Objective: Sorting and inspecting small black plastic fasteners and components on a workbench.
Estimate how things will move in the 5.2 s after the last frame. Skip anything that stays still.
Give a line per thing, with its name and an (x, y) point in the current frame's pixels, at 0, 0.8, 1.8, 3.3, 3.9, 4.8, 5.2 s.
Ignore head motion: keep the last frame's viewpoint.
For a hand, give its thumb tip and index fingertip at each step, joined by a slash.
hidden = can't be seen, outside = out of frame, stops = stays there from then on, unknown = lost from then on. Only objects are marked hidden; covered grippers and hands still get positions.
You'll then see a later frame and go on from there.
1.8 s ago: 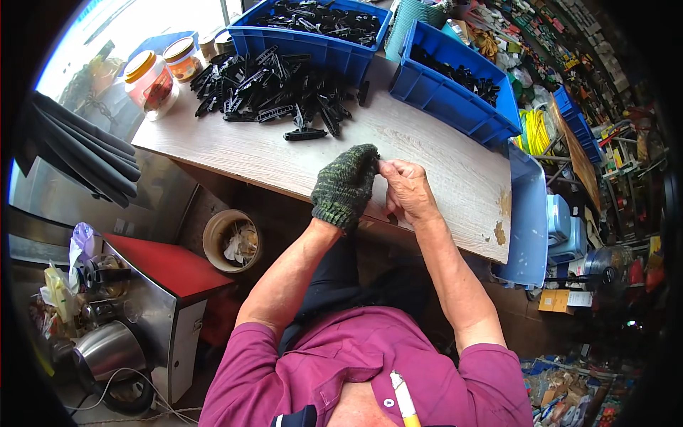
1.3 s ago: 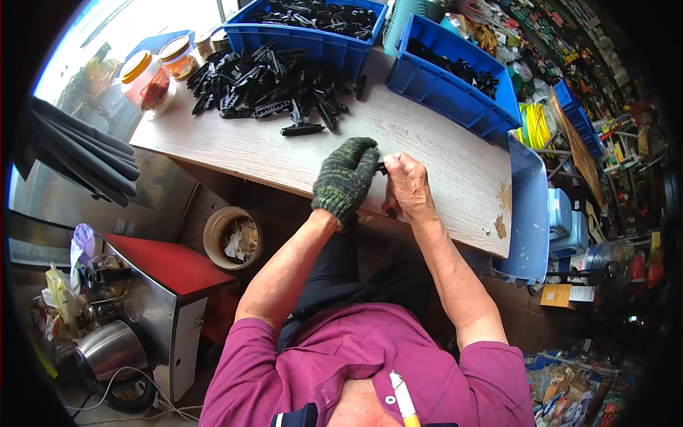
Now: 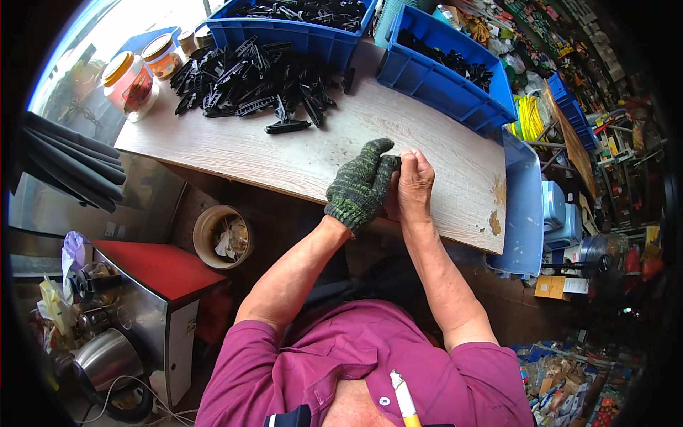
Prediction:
cigarette with yellow filter: (404, 399) (404, 399) (404, 399) (384, 315) (321, 152) hidden hidden
black plastic clip: (396, 163) (446, 152) hidden hidden hidden hidden hidden
black plastic clip: (287, 126) (298, 138) (292, 137) stops
left hand: (385, 161)/(384, 144) (312, 145)/(297, 138) (284, 152)/(284, 138) (315, 344)/(318, 324) (324, 211)/(327, 189) (203, 238)/(199, 232) (202, 253)/(202, 250)
right hand: (406, 150)/(399, 163) (464, 149)/(454, 161) (473, 178)/(468, 182) (480, 184)/(474, 192) (477, 183)/(472, 188) (484, 180)/(477, 178) (477, 177)/(470, 177)

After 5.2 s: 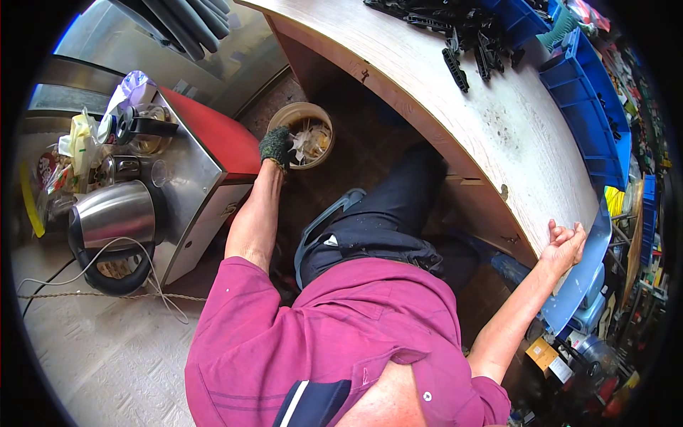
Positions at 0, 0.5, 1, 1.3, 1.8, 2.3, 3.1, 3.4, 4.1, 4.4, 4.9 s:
cigarette with yellow filter: hidden hidden hidden hidden hidden hidden (344, 167) (370, 159) (461, 182) (447, 192) (445, 194)
left hand: (287, 136)/(289, 134) (306, 130)/(307, 132) (311, 127)/(310, 125) (344, 142)/(343, 139) (365, 153)/(365, 152) (334, 184)/(334, 177) (344, 177)/(347, 168) (369, 180)/(370, 162) (453, 202)/(456, 167) (420, 219)/(426, 189) (369, 215)/(378, 189)
right hand: (579, 224)/(573, 221) (585, 238)/(580, 234) (582, 230)/(577, 228) (584, 229)/(580, 225) (586, 244)/(580, 247) (586, 236)/(582, 233) (584, 236)/(580, 233) (583, 232)/(579, 230) (461, 198)/(451, 190) (450, 200)/(444, 197) (449, 199)/(442, 205)

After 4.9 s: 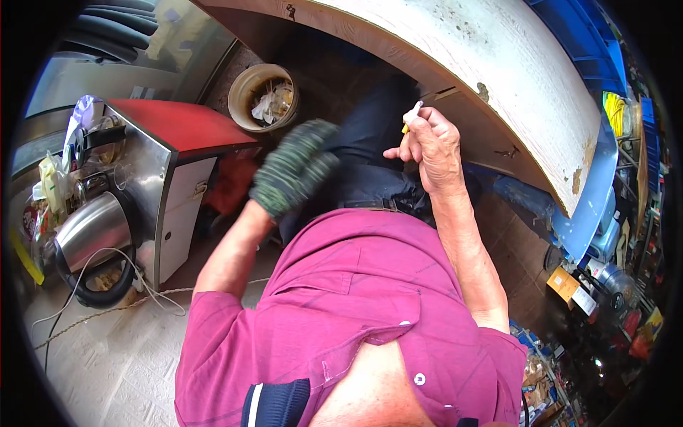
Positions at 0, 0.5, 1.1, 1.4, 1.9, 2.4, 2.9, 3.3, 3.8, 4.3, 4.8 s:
cigarette with yellow filter: (412, 116) (419, 117) (433, 124) (448, 130) (453, 121) (475, 108) (581, 104) (601, 112) (595, 106) stops
left hand: (328, 160)/(330, 130) (361, 167)/(368, 138) (397, 196)/(406, 178) (360, 110)/(351, 91) (402, 192)/(412, 185) (424, 210)/(428, 197) (489, 44)/(511, 28) unknown
right hand: (410, 114)/(405, 124) (418, 114)/(414, 124) (430, 121)/(427, 130) (447, 129)/(440, 135) (452, 120)/(446, 130) (474, 107)/(467, 112) (583, 102)/(576, 101) (603, 107)/(596, 109) (596, 103)/(591, 106) (600, 101)/(594, 103) (599, 98)/(593, 100)

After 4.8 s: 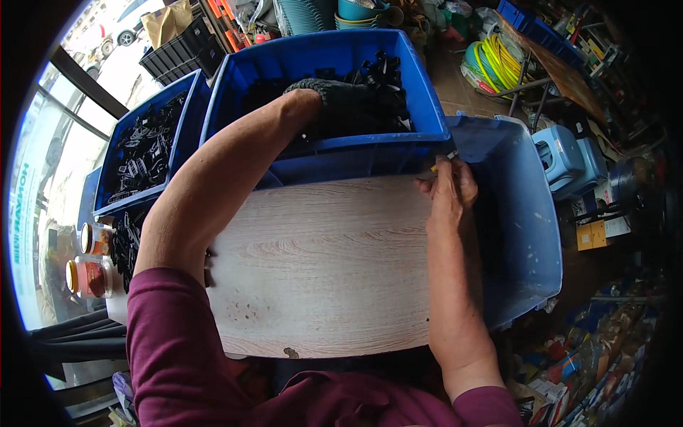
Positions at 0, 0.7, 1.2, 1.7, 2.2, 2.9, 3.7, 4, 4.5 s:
handful of black plastic fasteners: hidden (364, 112) (353, 88) (323, 64) (303, 166) (337, 211) (329, 214) stops
left hand: (386, 111)/(382, 92) (385, 114)/(383, 101) (375, 89)/(374, 80) (353, 52)/(350, 41) (343, 151)/(341, 120) (340, 218)/(351, 190) (287, 219)/(293, 190) (274, 256)/(258, 222) (336, 230)/(319, 187)

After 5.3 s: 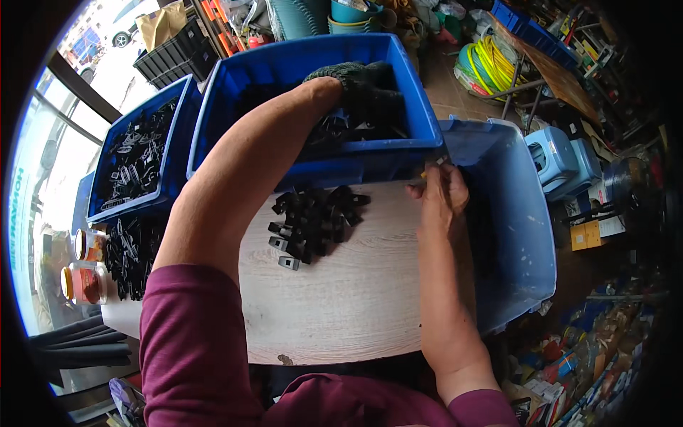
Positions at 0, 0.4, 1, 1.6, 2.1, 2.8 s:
cigarette with yellow filter: (432, 168) (429, 168) (422, 161) (418, 156) (431, 165) (434, 164)
handful of black plastic fasteners: hidden hidden (349, 113) (337, 94) (313, 97) (321, 215)
left hand: (386, 91)/(388, 65) (391, 113)/(400, 87) (370, 128)/(373, 111) (356, 101)/(357, 93) (352, 87)/(350, 61) (334, 218)/(335, 191)
right hand: (429, 163)/(430, 165) (425, 162)/(426, 163) (417, 161)/(420, 162) (412, 160)/(415, 163) (427, 157)/(427, 161) (429, 157)/(430, 163)

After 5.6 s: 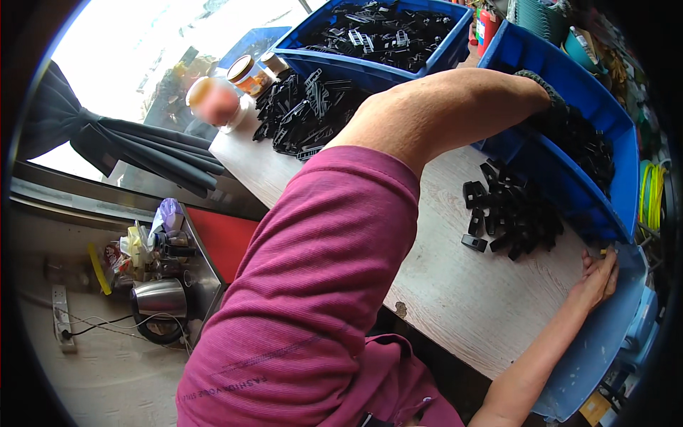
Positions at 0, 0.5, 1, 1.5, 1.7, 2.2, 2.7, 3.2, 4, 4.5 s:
cigarette with yellow filter: (607, 250) (605, 239) (604, 233) (598, 234) (604, 253) (600, 239) (600, 235) (598, 239) (596, 239) (608, 243)
handful of black plastic fasteners: hidden hidden (550, 91) (544, 67) (572, 91) (555, 165) (516, 214) hidden hidden hidden
left hand: (529, 111)/(522, 98) (508, 81)/(497, 66) (531, 73)/(525, 64) (496, 68)/(505, 63) (566, 113)/(572, 102) (555, 192)/(574, 153) (515, 225)/(539, 190) (543, 164)/(568, 149) (551, 129)/(538, 119) (553, 127)/(542, 127)
right hand: (612, 247)/(603, 251) (608, 236)/(599, 241) (606, 235)/(599, 231) (601, 221)/(594, 228) (607, 244)/(600, 250) (605, 232)/(598, 234) (605, 229)/(598, 236) (602, 230)/(595, 234) (601, 232)/(596, 233) (612, 242)/(606, 240)

